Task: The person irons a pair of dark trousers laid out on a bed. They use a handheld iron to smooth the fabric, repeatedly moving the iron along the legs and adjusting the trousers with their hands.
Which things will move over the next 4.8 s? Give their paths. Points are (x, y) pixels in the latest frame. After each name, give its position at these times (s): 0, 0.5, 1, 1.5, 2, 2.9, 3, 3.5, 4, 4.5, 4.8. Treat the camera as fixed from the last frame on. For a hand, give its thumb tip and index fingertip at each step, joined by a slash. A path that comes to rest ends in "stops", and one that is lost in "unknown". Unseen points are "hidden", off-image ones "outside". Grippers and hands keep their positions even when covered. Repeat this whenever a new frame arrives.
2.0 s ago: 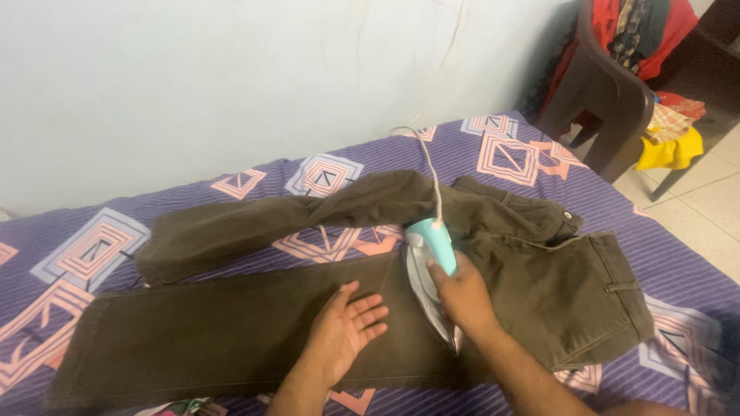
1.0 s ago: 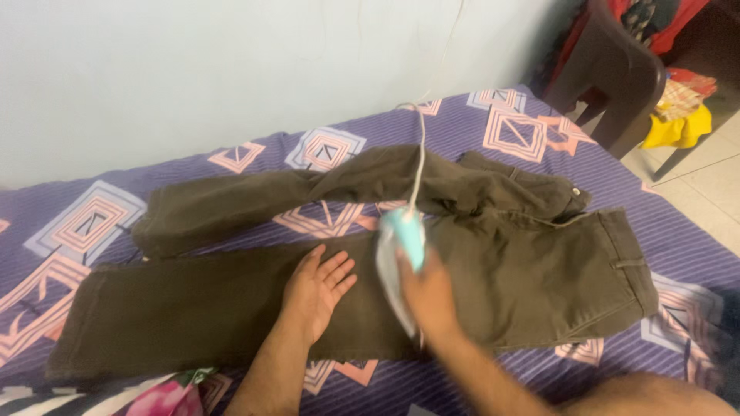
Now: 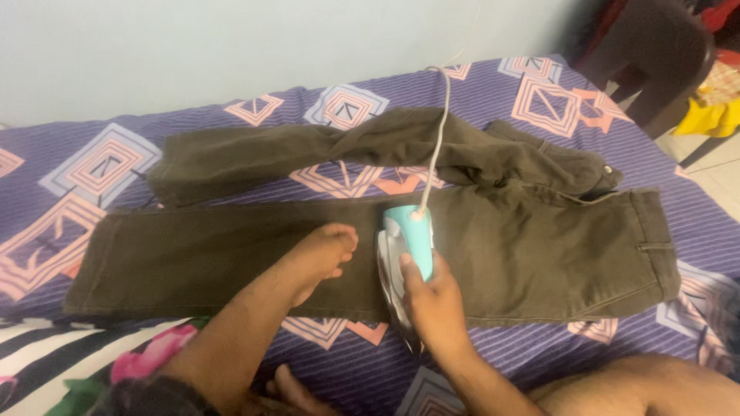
teal and white electric iron: (406, 272) (395, 271) (375, 264) (367, 252) (353, 240) (358, 215) (367, 217) (365, 217) (335, 226) (335, 228) (336, 265)
left hand: (354, 238)/(357, 234) (347, 241)/(343, 233) (325, 233)/(326, 229) (319, 229)/(321, 227) (311, 226)/(308, 217) (318, 220)/(315, 202) (324, 223)/(316, 214) (316, 221)/(313, 213) (316, 220)/(323, 216) (299, 233)/(302, 232) (294, 235)/(299, 232)
right hand: (406, 255)/(407, 255) (401, 259)/(399, 265) (380, 254)/(379, 261) (365, 245)/(363, 241) (350, 229)/(348, 233) (355, 197)/(360, 199) (364, 202)/(366, 206) (363, 198)/(364, 207) (335, 211)/(338, 214) (332, 207)/(338, 222) (334, 255)/(335, 262)

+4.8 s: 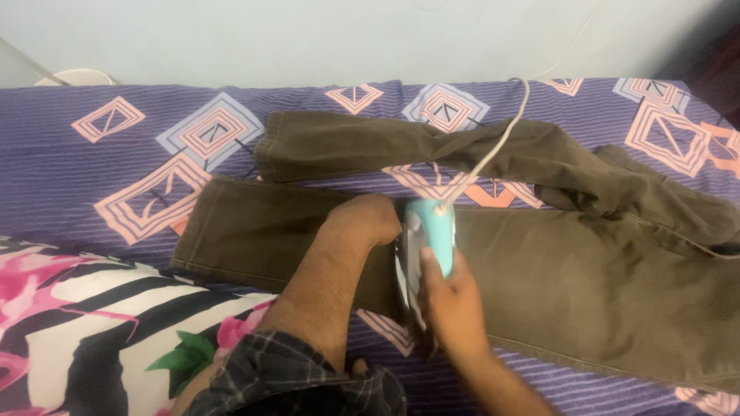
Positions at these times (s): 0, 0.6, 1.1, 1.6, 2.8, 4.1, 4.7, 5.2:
teal and white electric iron: (425, 266) (436, 229) (459, 239) (513, 253) (569, 283) (430, 237) (478, 272) (556, 285)
left hand: (382, 227)/(383, 225) (377, 233)/(378, 232) (381, 241)/(380, 237) (446, 255)/(442, 248) (468, 265)/(463, 273) (391, 236)/(387, 233) (422, 253)/(417, 251) (497, 275)/(482, 235)
right hand: (426, 254)/(423, 261) (437, 209)/(438, 219) (464, 216)/(462, 229) (522, 235)/(515, 241) (582, 270)/(575, 281) (429, 223)/(423, 227) (482, 258)/(486, 248) (570, 276)/(564, 276)

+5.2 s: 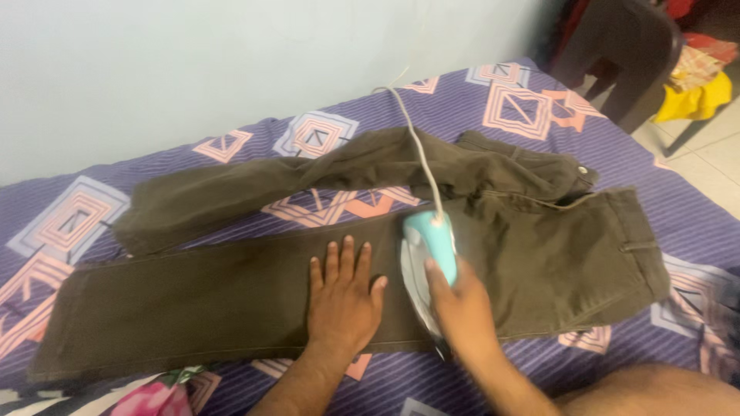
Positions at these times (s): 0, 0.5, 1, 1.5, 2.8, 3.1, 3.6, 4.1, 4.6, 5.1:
teal and white electric iron: (429, 275) (451, 269) (393, 266) (491, 277) (554, 261) (446, 262) (520, 258) (550, 257) (489, 257) (489, 257)
left hand: (383, 280)/(364, 245) (373, 272)/(357, 237) (352, 253)/(334, 222) (349, 254)/(336, 220) (351, 257)/(329, 226) (381, 270)/(360, 233) (382, 270)/(365, 234) (370, 266)/(352, 231) (347, 216)/(379, 216) (345, 223)/(384, 227)
right hand: (435, 265)/(437, 264) (454, 261)/(454, 260) (392, 254)/(391, 251) (494, 264)/(495, 256) (553, 237)/(554, 256) (445, 244)/(445, 253) (522, 241)/(533, 241) (553, 235)/(550, 251) (540, 209)/(529, 212) (482, 225)/(435, 240)

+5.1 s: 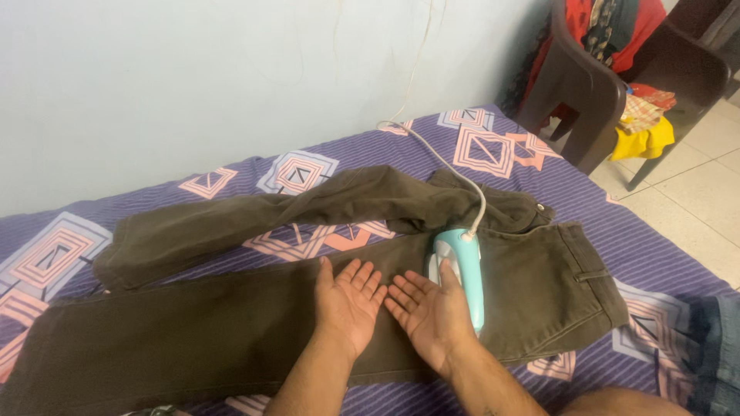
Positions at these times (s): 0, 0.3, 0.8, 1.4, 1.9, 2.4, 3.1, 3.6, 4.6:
teal and white electric iron: (457, 291) (457, 291) (457, 291) (457, 291) (454, 294) (453, 295) (440, 299) (371, 273) (312, 274)
left hand: (319, 261)/(358, 263) (320, 262)/(359, 264) (323, 263)/(361, 265) (356, 303)/(358, 296) (355, 306)/(360, 298) (378, 298)/(368, 271) (349, 284)/(328, 253) (328, 290)/(310, 258) (275, 282)/(264, 261)
right hand: (448, 262)/(406, 276) (446, 261)/(403, 275) (442, 261)/(399, 276) (476, 280)/(470, 272) (460, 295)/(470, 276) (455, 289)/(460, 283) (445, 287)/(445, 285) (367, 262)/(369, 259) (306, 254)/(311, 263)

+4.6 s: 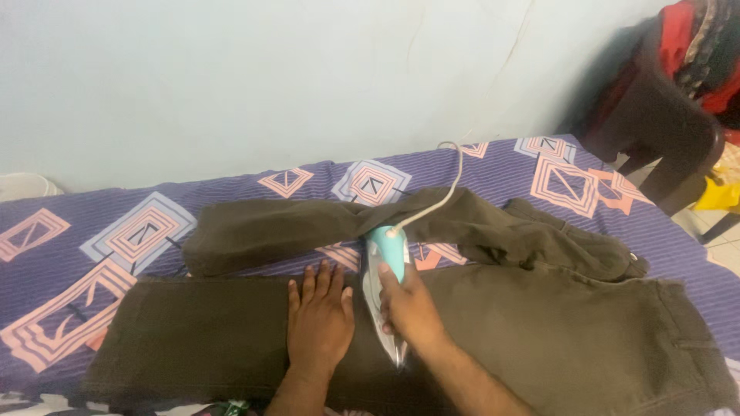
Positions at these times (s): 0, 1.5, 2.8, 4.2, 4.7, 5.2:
teal and white electric iron: (386, 289) (536, 329) (441, 342) (400, 305) (344, 306) (341, 306)
left hand: (348, 290)/(336, 267) (420, 320)/(402, 282) (347, 324)/(339, 282) (168, 293)/(120, 294) (157, 294)/(120, 300) (150, 293)/(130, 285)
right hand: (383, 268)/(384, 277) (547, 309)/(546, 320) (455, 350)/(468, 296) (376, 287)/(391, 270) (310, 289)/(328, 264) (314, 291)/(331, 274)

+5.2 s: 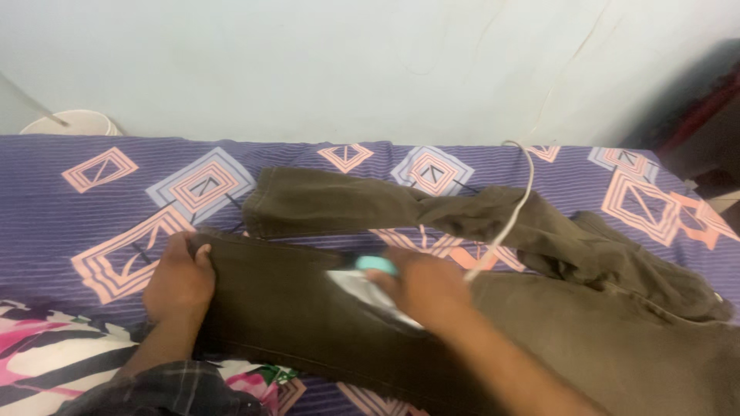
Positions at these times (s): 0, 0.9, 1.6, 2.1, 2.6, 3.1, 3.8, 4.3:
teal and white electric iron: (393, 296) (434, 296) (481, 314) (349, 280) (422, 349) (375, 344) (337, 350) (372, 367)
left hand: (207, 249)/(189, 238) (213, 240)/(187, 242) (260, 257)/(238, 226) stops
right hand: (370, 276)/(386, 262) (412, 272)/(430, 262) (457, 286)/(474, 270) (323, 261)/(342, 246) (405, 331)/(418, 312) (370, 352)/(378, 313) (304, 327)/(331, 319) (345, 343)/(367, 337)

